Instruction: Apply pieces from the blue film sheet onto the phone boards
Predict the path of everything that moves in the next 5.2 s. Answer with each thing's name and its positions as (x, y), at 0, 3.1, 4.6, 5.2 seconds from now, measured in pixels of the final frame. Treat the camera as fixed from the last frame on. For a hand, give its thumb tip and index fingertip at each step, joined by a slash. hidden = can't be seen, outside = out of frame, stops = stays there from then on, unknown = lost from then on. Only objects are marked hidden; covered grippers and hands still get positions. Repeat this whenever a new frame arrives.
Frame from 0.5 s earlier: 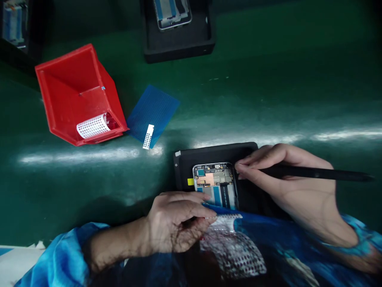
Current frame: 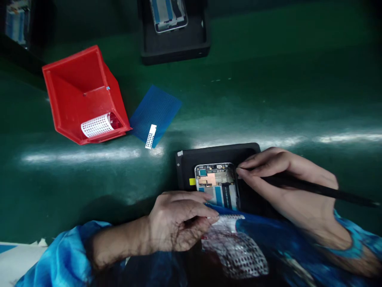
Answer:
blue film sheet with white dotted sticker patch: (251, 238) (238, 244) (251, 238) (251, 238)
black stylus tool: (310, 187) hidden (324, 186) (320, 192)

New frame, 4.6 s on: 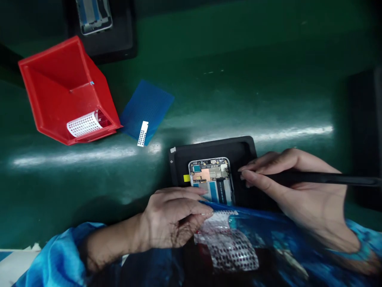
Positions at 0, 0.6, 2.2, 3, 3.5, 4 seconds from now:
blue film sheet with white dotted sticker patch: (245, 233) (244, 233) (245, 234) (246, 235) (273, 278) (262, 218)
black stylus tool: (316, 178) (313, 184) (314, 185) (314, 185) hidden hidden
black tray with phone board: (214, 181) (214, 181) (214, 181) (214, 181) (214, 181) (245, 116)
left hand: (206, 216)/(211, 217) (207, 214)/(211, 217) (207, 214)/(210, 216) (205, 212)/(214, 217) (206, 216)/(206, 220) (193, 191)/(178, 187)
right hand: (238, 170)/(261, 180) (239, 173)/(261, 184) (241, 173)/(262, 189) (240, 174)/(263, 187) unknown

